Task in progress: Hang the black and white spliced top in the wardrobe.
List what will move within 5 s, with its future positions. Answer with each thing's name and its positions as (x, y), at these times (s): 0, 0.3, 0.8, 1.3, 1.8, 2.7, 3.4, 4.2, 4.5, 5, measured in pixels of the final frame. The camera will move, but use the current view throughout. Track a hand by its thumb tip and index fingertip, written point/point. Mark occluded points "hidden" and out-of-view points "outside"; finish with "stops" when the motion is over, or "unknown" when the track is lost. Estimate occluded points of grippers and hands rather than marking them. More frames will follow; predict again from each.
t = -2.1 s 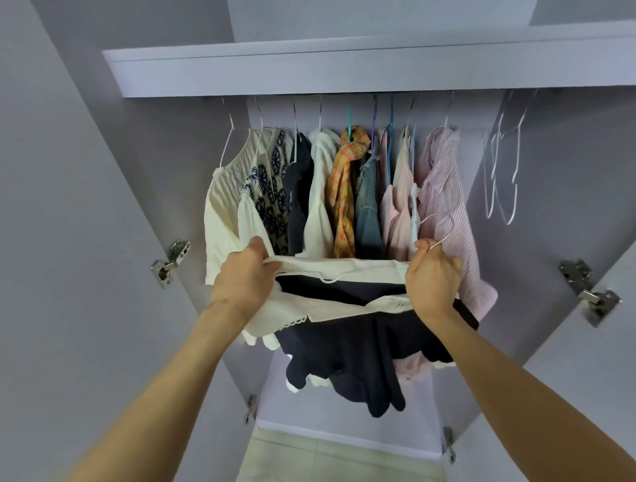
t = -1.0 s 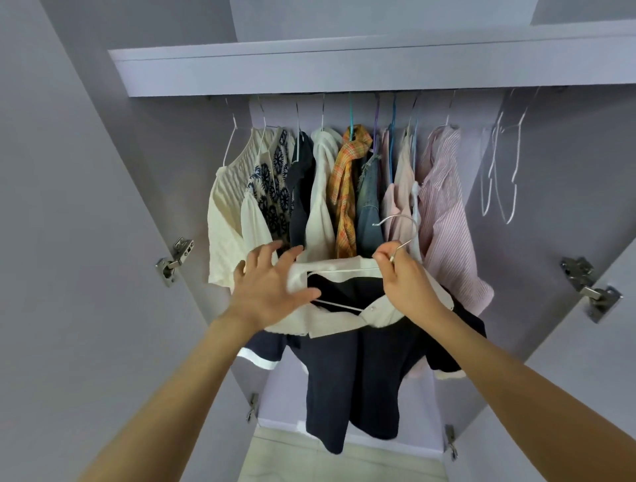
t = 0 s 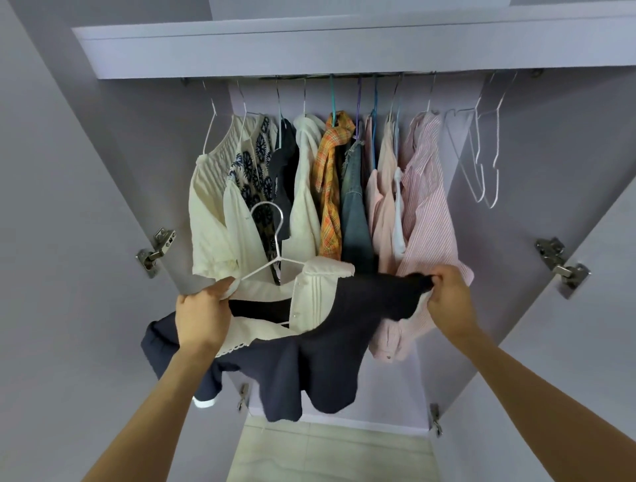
black top with white collar: (298, 338) (290, 342) (317, 357) (330, 326) (364, 315) (395, 345) (376, 345) (458, 398) outside (499, 273)
white wire hanger: (278, 263) (296, 267) (356, 269) (433, 276) (435, 269) (420, 267) (358, 246) (426, 294) (550, 340) (500, 150)
left hand: (208, 300)/(234, 283) (238, 283)/(248, 273) (259, 282)/(240, 253) (226, 247)/(231, 252) (360, 281)/(324, 269) (312, 286)/(283, 245) (321, 256)/(323, 258) (389, 298)/(393, 289) (437, 255)/(446, 233) (416, 200)/(428, 197)
right hand: (436, 282)/(432, 279) (414, 291)/(410, 286) (349, 246)/(341, 266) (432, 261)/(426, 276) (429, 258)/(416, 268) (410, 253)/(401, 266) (484, 328)/(480, 315) (521, 352)/(524, 370) outside (542, 212)/(532, 218)

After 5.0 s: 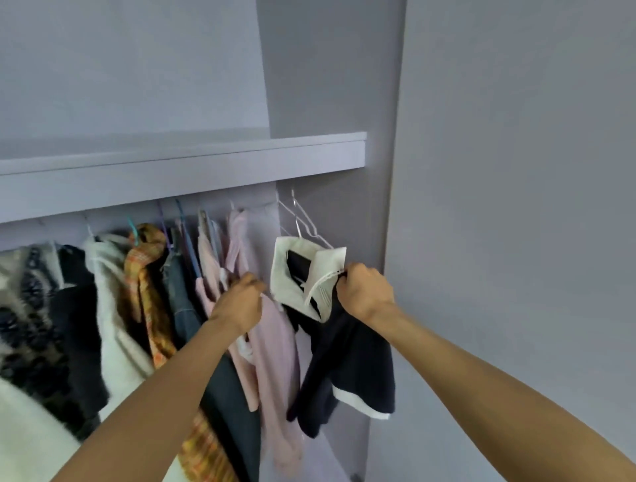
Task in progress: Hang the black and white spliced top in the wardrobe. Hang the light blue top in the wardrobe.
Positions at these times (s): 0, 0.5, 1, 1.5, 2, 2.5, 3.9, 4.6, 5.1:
black top with white collar: (343, 343) (284, 279) (280, 275) (290, 281) stops
white wire hanger: (301, 241) (258, 197) (262, 200) stops
left hand: (254, 295)/(264, 287) (247, 289)/(255, 283) (255, 318)/(267, 294) outside unknown
right hand: (349, 277)/(346, 282) (285, 240)/(285, 234) (293, 274)/(290, 257) (205, 472)/(196, 481) unknown

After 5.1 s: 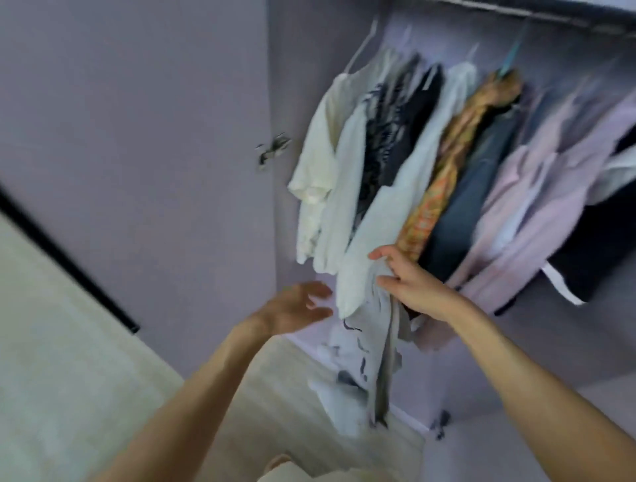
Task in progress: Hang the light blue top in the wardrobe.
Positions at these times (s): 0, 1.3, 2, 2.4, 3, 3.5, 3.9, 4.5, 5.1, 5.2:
light blue T-shirt with dog print: (363, 358) (548, 211) (503, 299) (467, 334) (438, 304) (480, 303) (450, 287) (423, 278) (393, 297) (388, 292)
white wire hanger: hidden outside outside outside outside (534, 280) (561, 266) (494, 229) (443, 224) (431, 223)
left hand: (333, 310)/(335, 290) (543, 175)/(555, 171) (514, 246)/(519, 249) (494, 276)/(473, 277) (469, 263)/(452, 267) (487, 208)/(469, 232) (413, 190)/(394, 215) (390, 216)/(392, 204) (364, 225)/(361, 231) (352, 219)/(353, 227)
right hand: (375, 278)/(365, 262) outside (589, 350)/(611, 338) (579, 354)/(582, 349) (620, 349)/(620, 368) (548, 308)/(523, 318) (599, 262)/(562, 268) (482, 203)/(484, 233) (440, 197)/(438, 219) (428, 206)/(426, 210)

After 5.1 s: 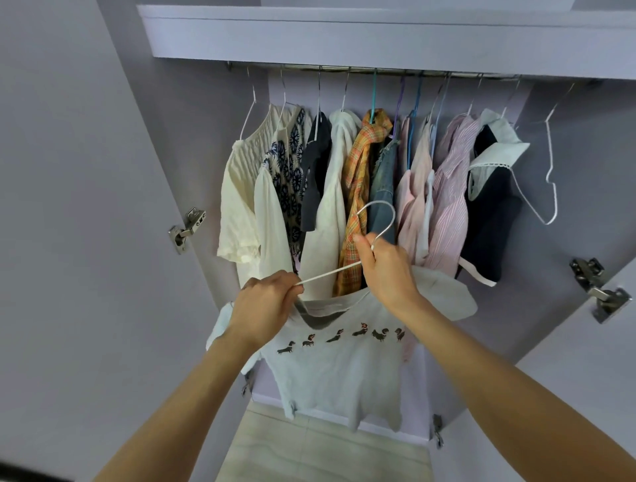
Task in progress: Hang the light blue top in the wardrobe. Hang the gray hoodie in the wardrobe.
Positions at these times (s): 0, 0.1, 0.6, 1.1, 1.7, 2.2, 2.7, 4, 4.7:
black top with white collar: (491, 209) (491, 209) (491, 209) (491, 209) (491, 209) (483, 210) (477, 209) hidden hidden
light blue T-shirt with dog print: (338, 353) (333, 349) (310, 324) (361, 349) (575, 446) (520, 261) (509, 217) hidden hidden
white wire hanger: (363, 263) (353, 266) (307, 255) (377, 271) (552, 304) (561, 145) (523, 113) hidden hidden
left hand: (297, 282)/(296, 287) (284, 278)/(287, 285) (240, 274)/(246, 277) (312, 272)/(316, 279) (461, 249)/(473, 233) (485, 183)/(498, 181) (477, 183)/(488, 182) outside unknown
right hand: (355, 237)/(360, 256) (346, 249)/(348, 251) (434, 282)/(435, 286) (448, 317)/(447, 324) (607, 352)/(608, 372) (568, 211)/(566, 220) (531, 165)/(527, 160) outside unknown

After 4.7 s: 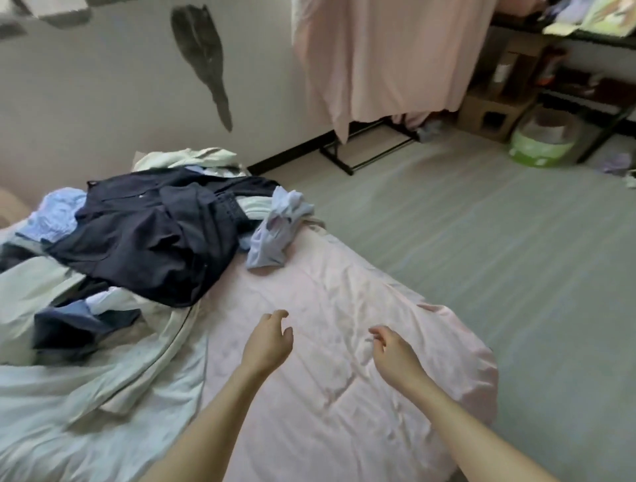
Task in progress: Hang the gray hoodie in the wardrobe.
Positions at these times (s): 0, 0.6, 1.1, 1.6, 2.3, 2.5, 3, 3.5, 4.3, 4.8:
gray hoodie with lettering: (278, 227) (278, 227) (288, 218) (314, 278) (424, 389) outside hidden hidden hidden hidden
left hand: (287, 327)/(285, 311) (273, 263)/(257, 244) (283, 256)/(280, 240) (319, 355)/(325, 343) outside/(552, 428) outside unknown
right hand: (378, 340)/(368, 329) (314, 282)/(315, 265) (311, 287)/(314, 268) (345, 281)/(332, 292) outside outside unknown

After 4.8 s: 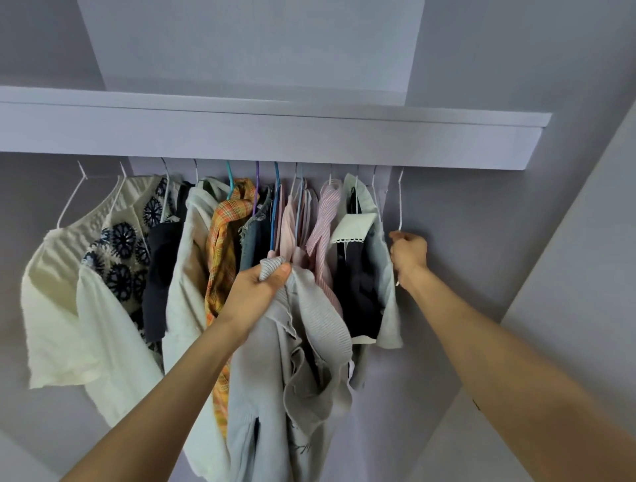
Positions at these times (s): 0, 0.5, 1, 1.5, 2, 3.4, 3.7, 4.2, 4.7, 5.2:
gray hoodie with lettering: (288, 373) (263, 447) outside outside outside outside outside outside outside outside
white wire hanger: (399, 219) (404, 301) outside outside outside (228, 481) outside outside outside outside
left hand: (287, 264)/(296, 268) (267, 325)/(277, 331) (233, 411)/(239, 405) (199, 459)/(220, 455) (41, 467)/(60, 451) outside outside outside outside outside
right hand: (395, 236)/(389, 235) (391, 373)/(401, 404) outside (396, 432)/outside (383, 387)/(354, 396) (284, 370)/(285, 385) (271, 379)/(274, 391) (138, 470)/(167, 469) (157, 448)/(174, 475) (245, 439)/(232, 435)

